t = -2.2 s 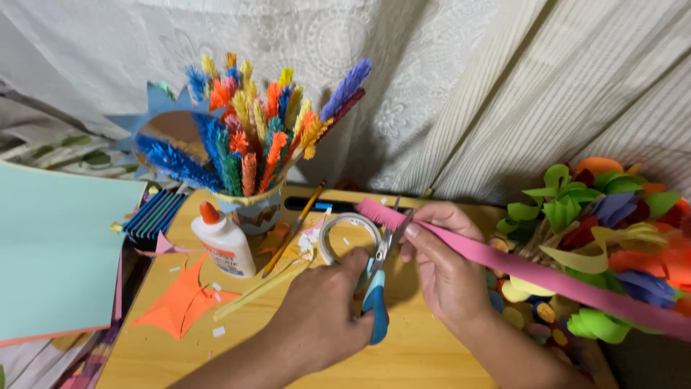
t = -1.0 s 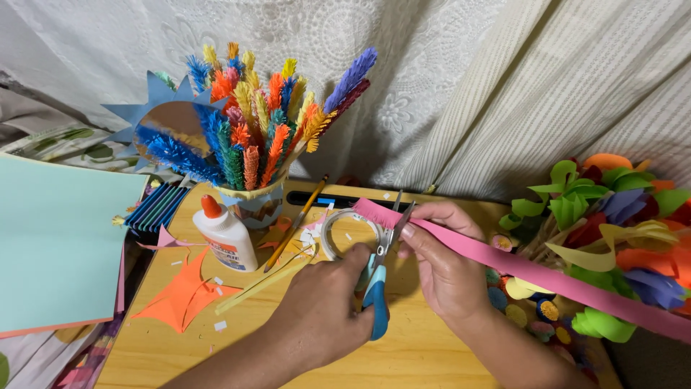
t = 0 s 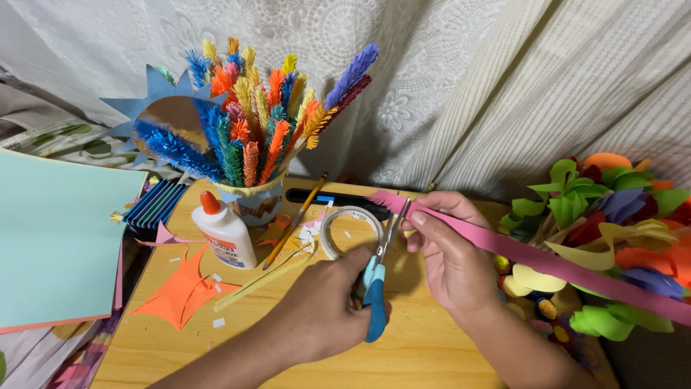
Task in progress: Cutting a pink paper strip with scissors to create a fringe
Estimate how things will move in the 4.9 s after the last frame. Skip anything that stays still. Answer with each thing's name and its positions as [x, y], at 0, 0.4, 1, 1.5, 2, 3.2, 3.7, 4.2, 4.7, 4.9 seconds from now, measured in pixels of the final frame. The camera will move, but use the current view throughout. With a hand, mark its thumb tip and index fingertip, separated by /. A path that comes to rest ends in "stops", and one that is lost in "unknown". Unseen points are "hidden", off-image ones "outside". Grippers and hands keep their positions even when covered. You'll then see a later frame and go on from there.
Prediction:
long pink paper strip: [516, 251] [505, 256] [502, 257] [501, 257] [501, 260] [506, 256] [508, 258] stops
left hand: [381, 312]/[380, 282] [364, 306]/[368, 273] [364, 305]/[373, 268] [363, 304]/[371, 273] [362, 306]/[371, 269] [364, 309]/[371, 281] [362, 305]/[366, 276] [359, 303]/[367, 272] [361, 304]/[366, 278] [357, 304]/[367, 269]
right hand: [414, 215]/[420, 205] [405, 226]/[412, 213] [404, 225]/[411, 215] [404, 225]/[411, 215] [405, 225]/[412, 215] [409, 228]/[417, 214] stops

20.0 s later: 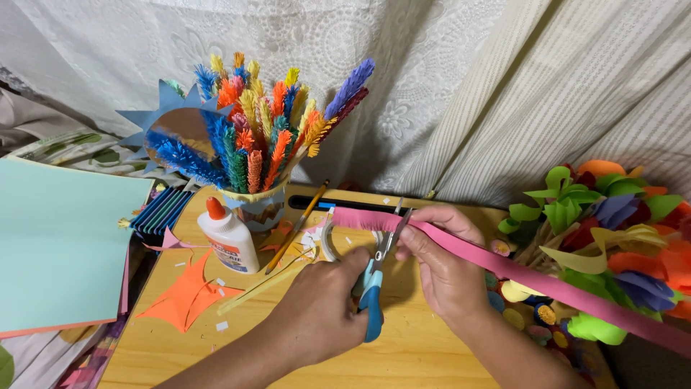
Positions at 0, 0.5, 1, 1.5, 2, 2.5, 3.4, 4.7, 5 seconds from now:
left hand: [360, 310]/[366, 284] [360, 306]/[372, 269] [360, 303]/[367, 273] [356, 302]/[363, 278] [358, 306]/[367, 280] [361, 311]/[369, 281] [356, 302]/[366, 275] [359, 307]/[364, 281] [357, 301]/[366, 272]

